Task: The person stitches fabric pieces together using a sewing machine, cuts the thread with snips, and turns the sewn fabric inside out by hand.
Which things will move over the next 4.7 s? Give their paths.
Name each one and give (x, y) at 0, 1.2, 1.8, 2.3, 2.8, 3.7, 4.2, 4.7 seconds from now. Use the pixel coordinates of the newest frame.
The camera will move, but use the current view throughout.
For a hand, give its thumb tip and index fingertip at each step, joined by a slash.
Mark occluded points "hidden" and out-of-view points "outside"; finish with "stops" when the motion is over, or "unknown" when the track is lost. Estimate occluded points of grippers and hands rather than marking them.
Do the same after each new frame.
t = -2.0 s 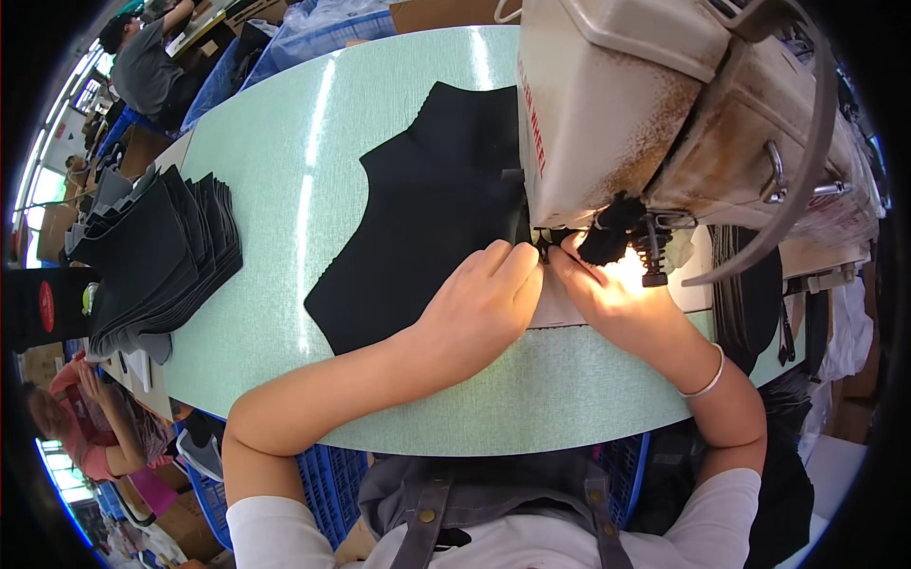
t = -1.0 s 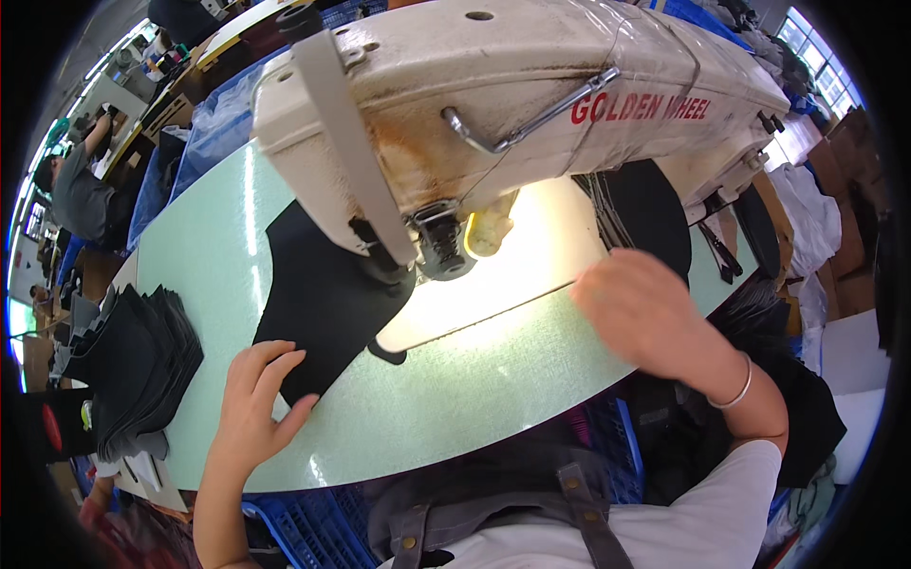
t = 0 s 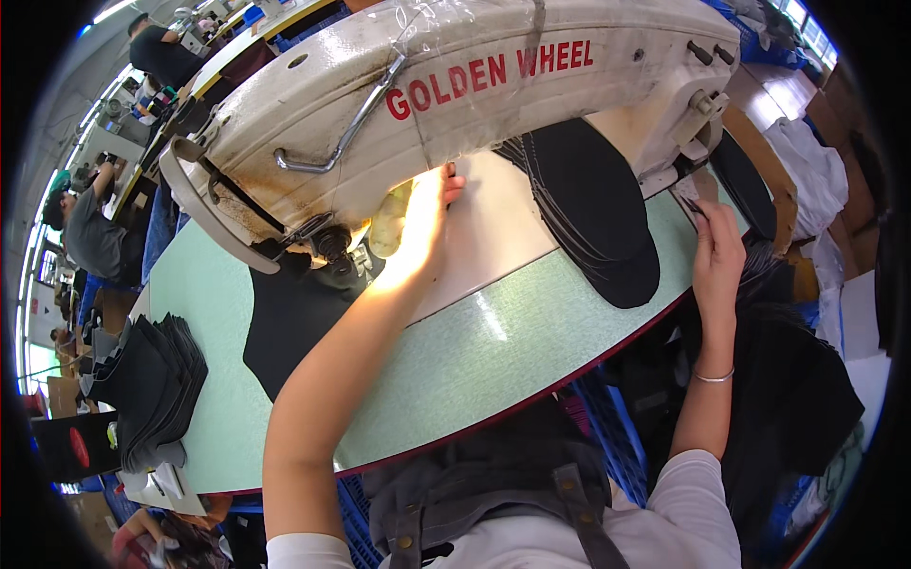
large black fabric panel with grey backing: (292, 320) (292, 320) (292, 320) (292, 320) (292, 320) (279, 283) (281, 274) (293, 268)
black oval sole piece: (356, 267) (356, 267) (356, 267) (356, 267) (356, 267) (379, 283) stops
black thread snips: (695, 208) (503, 213) (617, 201) (697, 197) hidden hidden hidden (663, 213)
left hand: (437, 160)/(436, 159) (432, 224)/(440, 216) (451, 233)/(463, 235) (517, 432)/(524, 434) (266, 428)/(257, 380) (336, 371)/(330, 367) (354, 337)/(358, 319) (357, 328)/(364, 294)
right hand: (700, 215)/(699, 201) (518, 227)/(510, 200) (473, 206)/(465, 195) (681, 203)/(684, 169) (664, 228)/(646, 204) (488, 249)/(463, 259) (467, 249)/(426, 253) (437, 259)/(392, 257)

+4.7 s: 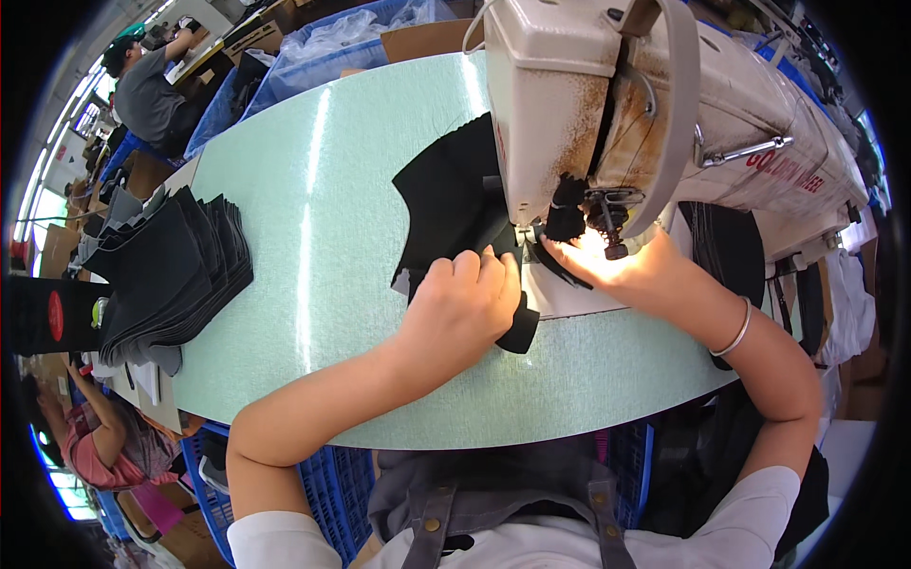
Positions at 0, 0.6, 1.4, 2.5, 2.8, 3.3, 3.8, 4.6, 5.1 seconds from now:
large black fabric panel with grey backing: (455, 206) (457, 212) (459, 195) (465, 206) (466, 197) (463, 195) (465, 179) (460, 177) (469, 181)
black oval sole piece: (564, 259) (550, 265) (544, 244) stops
left hand: (476, 296)/(500, 264) (496, 315)/(516, 284) (495, 302)/(521, 274) (496, 318)/(521, 293) (490, 305)/(521, 281) (482, 311)/(518, 278) (483, 285)/(513, 262) (505, 276)/(512, 265) (504, 289)/(511, 276)
right hand: (585, 259)/(547, 238) (586, 290)/(553, 269) (562, 289)/(550, 266) (563, 303)/(550, 274) (553, 290)/(545, 254) (551, 312)/(543, 276) (564, 294)/(551, 263) (612, 259)/(609, 232) (597, 282)/(560, 258)

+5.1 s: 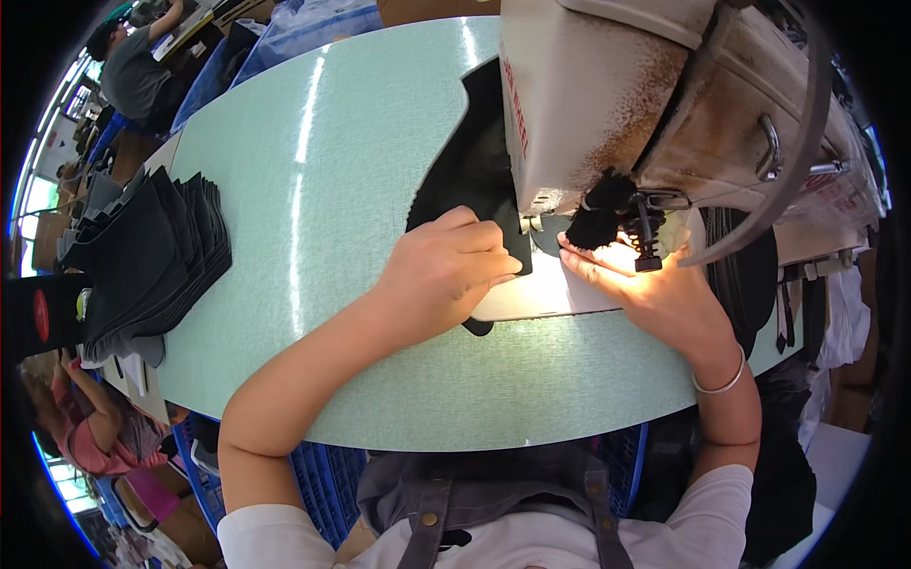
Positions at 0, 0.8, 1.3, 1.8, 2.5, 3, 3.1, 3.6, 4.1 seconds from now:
large black fabric panel with grey backing: (470, 159) (473, 163) (472, 152) (472, 125) (463, 159) (481, 179) (485, 179) (488, 184) (489, 161)
left hand: (503, 279)/(511, 265) (497, 256)/(505, 246) (492, 240)/(505, 225) (455, 233)/(464, 222) (486, 285)/(485, 275) (461, 289)/(472, 290) (465, 306)/(493, 290) (488, 304)/(504, 287) (496, 278)/(520, 260)
right hand: (604, 276)/(566, 249) (569, 297)/(556, 266) (552, 285)/(538, 249) (571, 272)/(555, 245) (584, 271)/(552, 245) (613, 265)/(614, 236) (607, 282)/(589, 255) (581, 285)/(572, 273) (573, 273)/(553, 246)

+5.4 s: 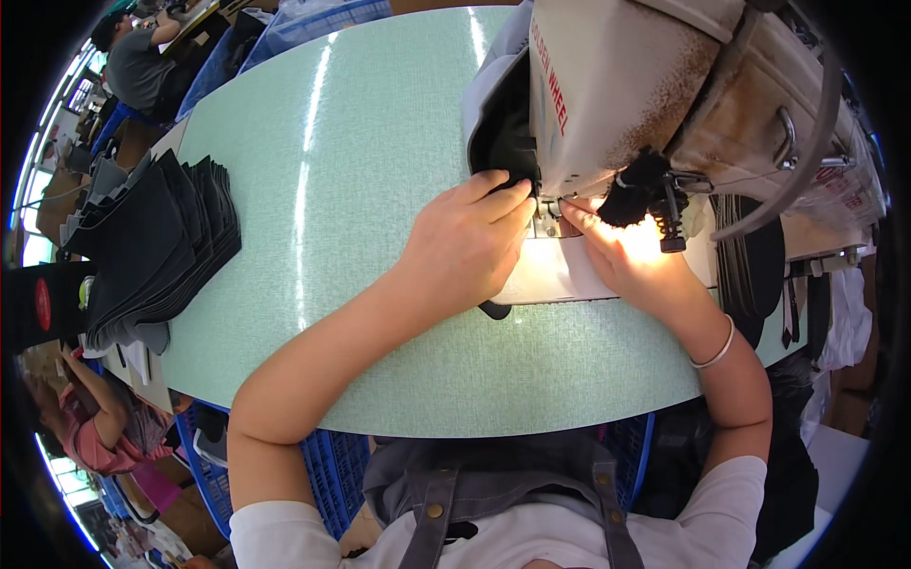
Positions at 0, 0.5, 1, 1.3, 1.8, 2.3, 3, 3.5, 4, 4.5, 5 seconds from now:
large black fabric panel with grey backing: (135, 239) (135, 239) (136, 241) (132, 245) (140, 238) (135, 317) (401, 375) (416, 374) (420, 365) (418, 345) (414, 350)
black oval sole piece: (762, 265) (762, 265) (734, 237) (733, 223) (743, 266) (539, 330) (661, 258) (684, 255) (681, 244) (689, 233) (685, 229)
left hand: (508, 239)/(521, 204) (387, 234)/(395, 211) (183, 263)/(165, 242) (182, 256)/(172, 243) (174, 260)/(170, 248) (239, 271)/(224, 267) (470, 348)/(486, 276) (528, 344)/(540, 259) (534, 353)/(542, 265) (545, 323)/(543, 240) (546, 320)/(534, 243)
right hand: (591, 239)/(568, 212) (673, 256)/(662, 225) (743, 199)/(750, 176) (747, 193)/(748, 175) (764, 269)/(750, 224) (606, 293)/(575, 255) (619, 263)/(619, 252) (600, 279)/(574, 238) (605, 281)/(575, 239) (610, 264)/(574, 220) (603, 257)/(568, 215)

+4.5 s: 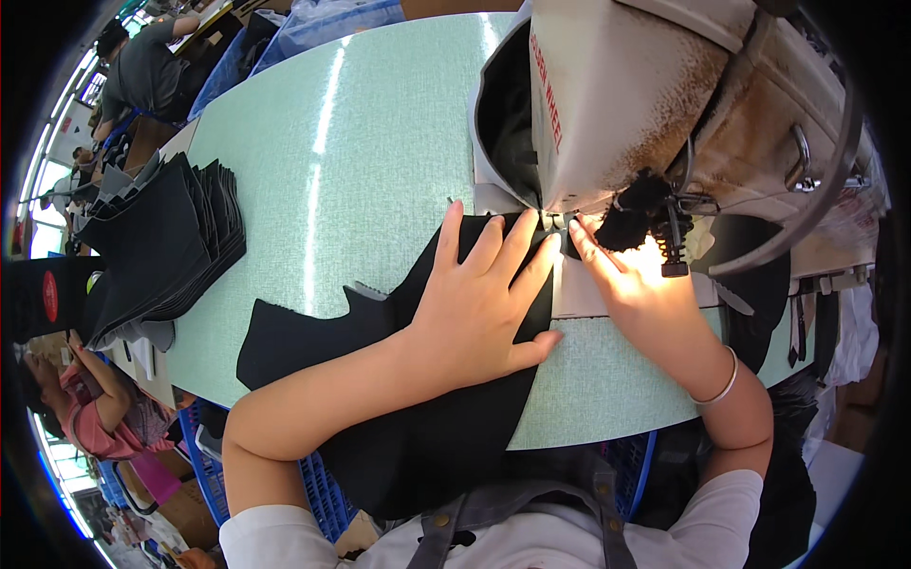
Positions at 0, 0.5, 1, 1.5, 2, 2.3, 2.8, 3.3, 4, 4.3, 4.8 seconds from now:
large black fabric panel with grey backing: (416, 356) (411, 360) (420, 355) (420, 353) (462, 372) (470, 391) (418, 354) (418, 345) (426, 323) (424, 310) (429, 282)
black oval sole piece: (690, 253) (688, 250) (699, 255) (681, 276) (711, 270) (707, 274) (674, 313) (636, 353) (588, 349) (589, 344) (585, 322)
left hand: (546, 337)/(546, 253) (547, 334)/(537, 256) (519, 344)/(537, 248) (529, 351)/(540, 242) (507, 347)/(529, 238) (501, 341)/(519, 233) (530, 351)/(532, 242) (534, 343)/(529, 243) (540, 362)/(531, 259) (538, 361)/(535, 254) (529, 333)/(544, 240)
right hand: (615, 279)/(579, 233) (607, 272)/(573, 228) (593, 259)/(583, 237) (625, 282)/(586, 236) (593, 279)/(584, 238) (580, 274)/(569, 247) (619, 281)/(572, 243) (608, 289)/(570, 246) (584, 299)/(573, 252) (580, 308)/(571, 261) (573, 279)/(571, 237)

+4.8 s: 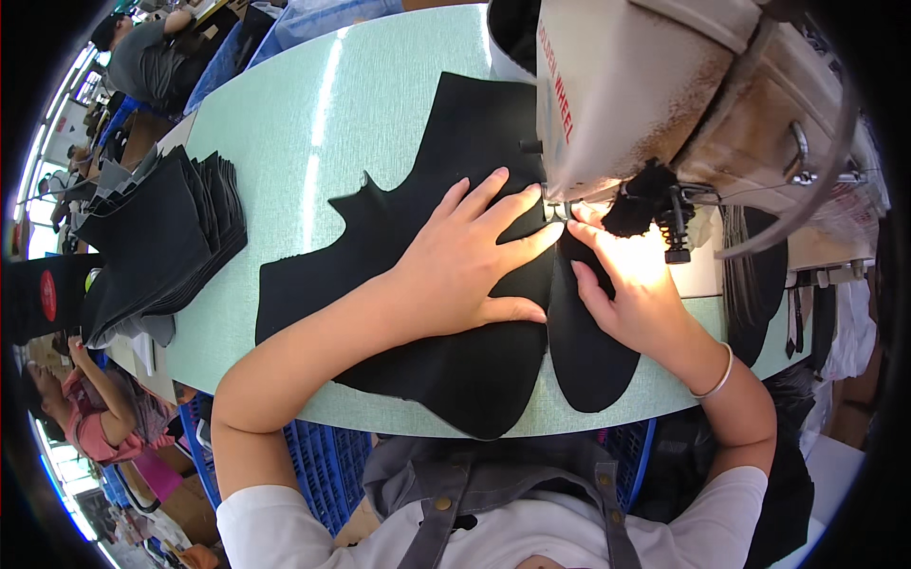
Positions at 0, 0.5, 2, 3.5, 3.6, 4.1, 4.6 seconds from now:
large black fabric panel with grey backing: (434, 270) (432, 252) (426, 190) (426, 147) (425, 153) (425, 143) (429, 163)
black oval sole piece: (589, 310) (591, 296) (593, 258) (586, 215) (587, 214) (574, 222) (574, 224)
left hand: (532, 322)/(547, 230) (516, 342)/(551, 239) (519, 344)/(530, 337) (540, 250)/(553, 235) (540, 251)/(552, 235) (523, 252)/(535, 239) (520, 274)/(532, 267)
right hand: (576, 268)/(574, 226) (582, 272)/(584, 234) (600, 256)/(589, 228) (611, 256)/(580, 233) (610, 255)/(575, 229) (625, 251)/(602, 227) (625, 264)/(594, 231)

